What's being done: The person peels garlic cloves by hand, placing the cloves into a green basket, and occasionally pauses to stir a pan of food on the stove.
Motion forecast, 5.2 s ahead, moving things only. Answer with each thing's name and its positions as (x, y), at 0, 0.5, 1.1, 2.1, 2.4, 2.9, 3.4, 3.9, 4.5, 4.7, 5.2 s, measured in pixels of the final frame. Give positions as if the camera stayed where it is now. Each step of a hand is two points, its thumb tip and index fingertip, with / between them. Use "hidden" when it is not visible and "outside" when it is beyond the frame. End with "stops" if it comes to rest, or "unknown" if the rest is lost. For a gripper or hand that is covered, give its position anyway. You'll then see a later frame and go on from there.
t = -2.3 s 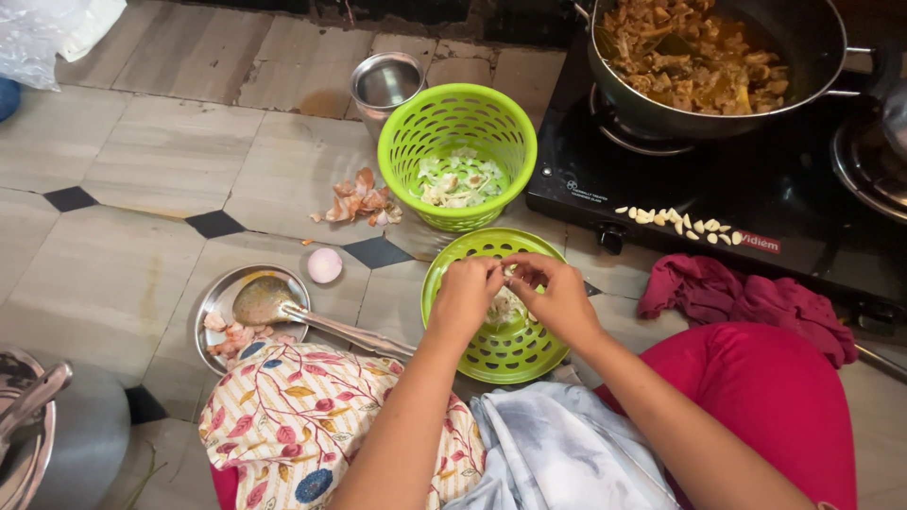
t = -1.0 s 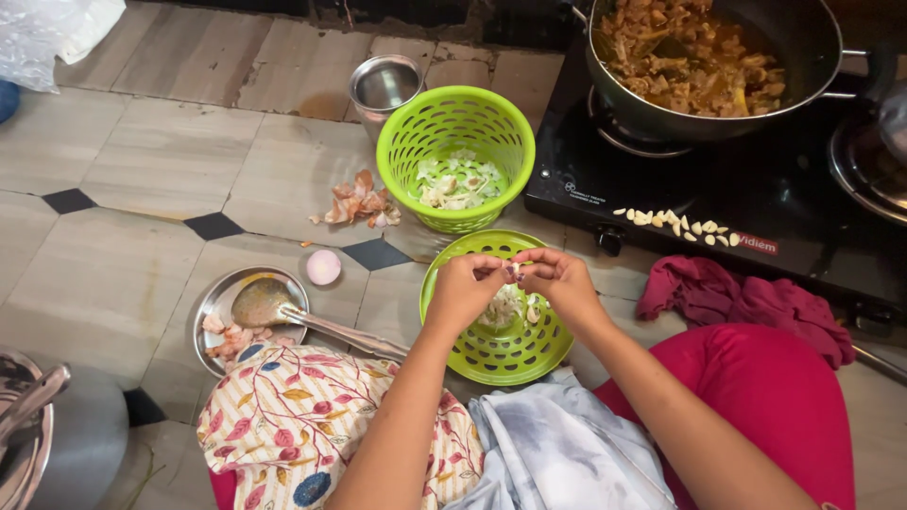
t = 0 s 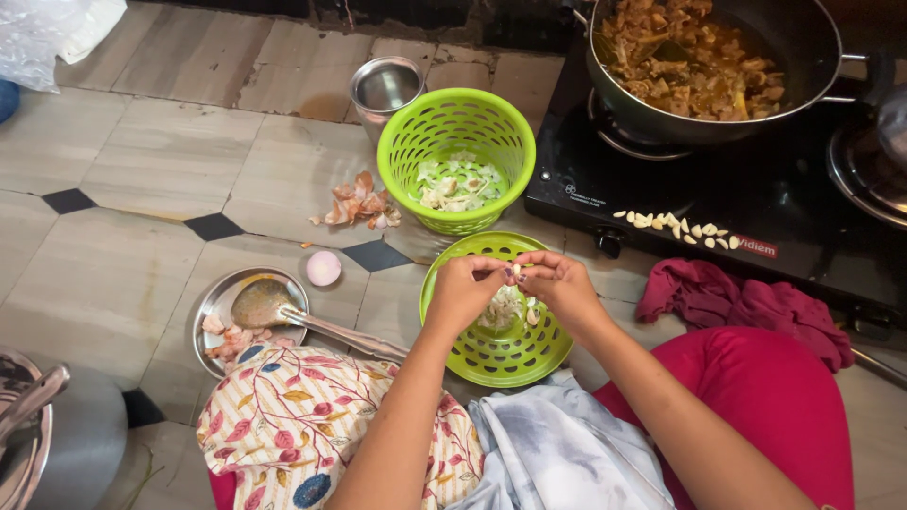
steel ladle: (317, 324) (317, 324) (317, 324) (317, 324) (317, 324) (317, 324) (319, 324) (335, 312) (876, 113) outside (877, 101)
garlic clove: (516, 269) (513, 273) (516, 283) (753, 242) (765, 237) stops
left hand: (509, 274)/(510, 268) (508, 277)/(503, 272) (510, 291)/(502, 282) (500, 306)/(492, 288) (494, 300)/(502, 277) (473, 262)/(470, 239) (424, 212)/(413, 187) (413, 217)/(401, 188) (425, 216)/(409, 192) (438, 215)/(424, 191) (434, 223)/(423, 197)
right hand: (524, 282)/(517, 262) (521, 279)/(516, 268) (529, 283)/(516, 285) (753, 246)/(762, 238) (777, 236)/(782, 229) (655, 238)/(670, 228) (413, 358)/(402, 330) (416, 355)/(408, 337) outside outside outside

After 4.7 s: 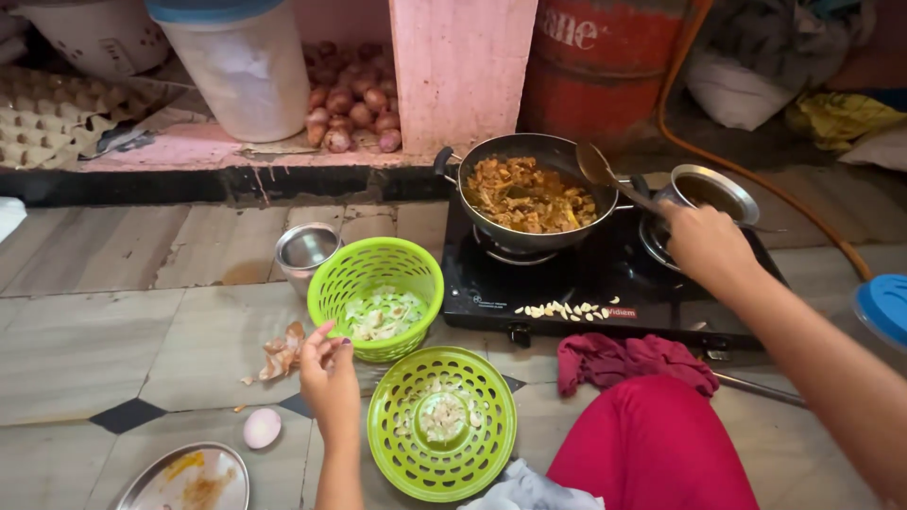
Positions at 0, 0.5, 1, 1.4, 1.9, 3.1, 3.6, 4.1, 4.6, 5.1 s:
steel ladle: (633, 194) (617, 201) (560, 223) (565, 203) (563, 187) (571, 225) (533, 227) (533, 224) (565, 216) (573, 166)
left hand: (347, 345)/(331, 327) (345, 352)/(330, 332) (347, 354)/(334, 333) (345, 356)/(332, 335) (338, 356)/(320, 335) (340, 360)/(323, 338) stops
right hand: (678, 229)/(664, 211) (678, 182)/(659, 192) (603, 230)/(610, 244) (618, 237)/(609, 231) (609, 219)/(604, 203) (626, 213)/(615, 229) (579, 235)/(590, 245) (583, 247)/(586, 258) (618, 245)/(616, 250) (626, 195)/(629, 186)

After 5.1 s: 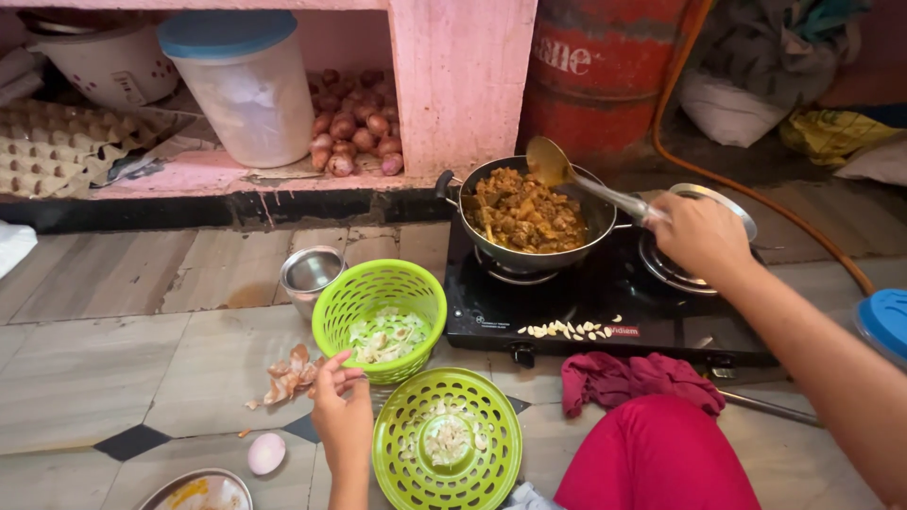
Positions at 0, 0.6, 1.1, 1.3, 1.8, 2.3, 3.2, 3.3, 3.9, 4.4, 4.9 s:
steel ladle: (595, 188) (605, 183) (550, 175) (529, 185) (567, 206) (583, 207) (546, 194) (553, 204) (624, 221) (620, 217) (581, 212)
right hand: (648, 218)/(651, 210) (649, 183)/(643, 182) (600, 185)/(579, 179) (585, 188)/(560, 185) (635, 190)/(618, 189) (654, 200)/(653, 203) (589, 207)/(582, 206) (602, 223)/(584, 215) (699, 228)/(678, 220) (682, 215)/(679, 209) (648, 223)/(639, 215)

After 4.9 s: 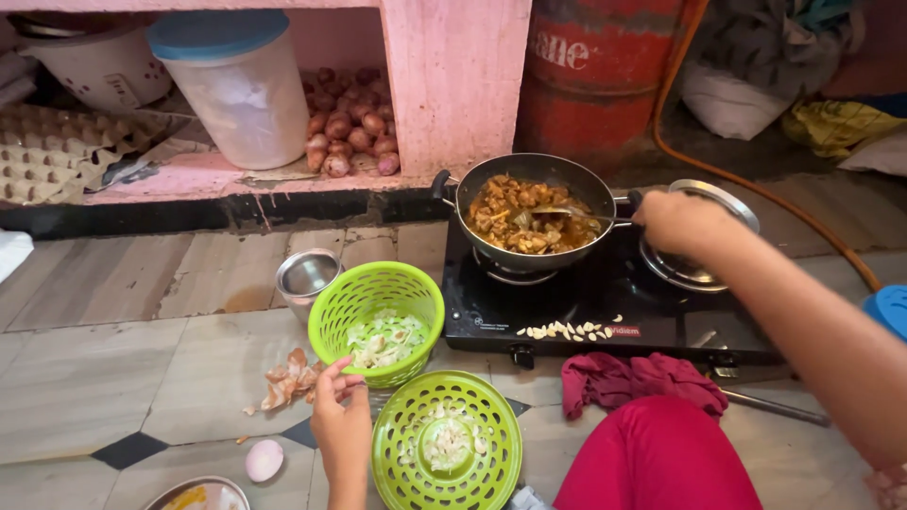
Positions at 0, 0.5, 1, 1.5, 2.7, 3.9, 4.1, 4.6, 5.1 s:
steel ladle: (581, 215) (579, 235) (599, 214) (601, 224) (494, 248) outside outside outside outside
left hand: (360, 386)/(347, 360) (361, 388)/(348, 362) (359, 386)/(348, 361) (360, 387)/(348, 361) (307, 391)/(281, 360) (276, 383)/(251, 358) (307, 378)/(289, 354) (352, 380)/(349, 357) (371, 387)/(369, 367)
right hand: (649, 227)/(640, 218) (630, 241)/(618, 235) (670, 258)/(642, 227) (667, 287)/(642, 253) (573, 340)/(546, 317) outside outside (483, 427)/(474, 419) (470, 447)/(468, 430)

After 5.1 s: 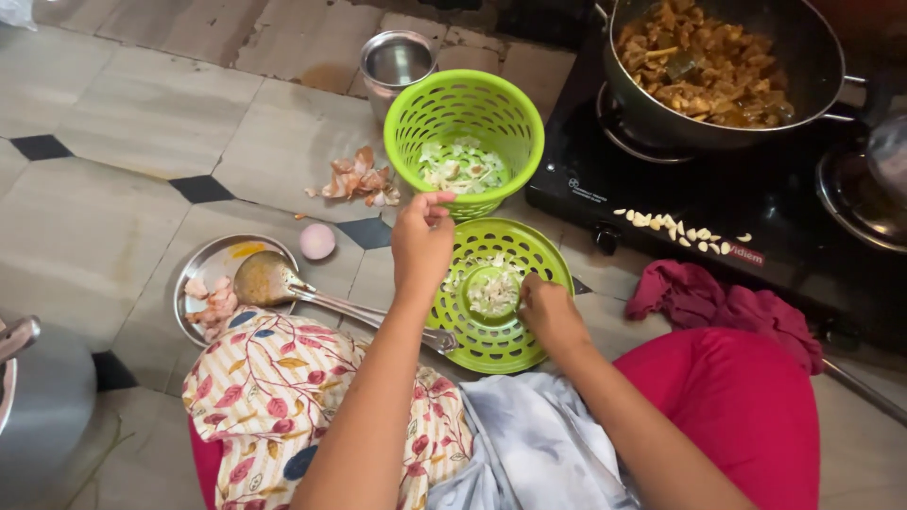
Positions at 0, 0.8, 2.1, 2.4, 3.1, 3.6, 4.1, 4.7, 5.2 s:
garlic clove: (524, 305) (597, 272) hidden hidden hidden hidden hidden hidden (536, 259)
left hand: (447, 220)/(450, 198) (451, 222)/(456, 205) (457, 224)/(461, 206) (458, 227)/(463, 209) (457, 226)/(462, 209) (458, 225)/(463, 209) (460, 228)/(464, 211) (470, 232)/(478, 216) (523, 260)/(525, 255)
right hand: (524, 312)/(528, 296) (585, 284)/(588, 274) (605, 269)/(603, 269) (607, 278)/(610, 275) (606, 281)/(604, 278) (588, 293)/(586, 283) (597, 289)/(601, 279) (585, 273)/(582, 265) (549, 267)/(544, 257)

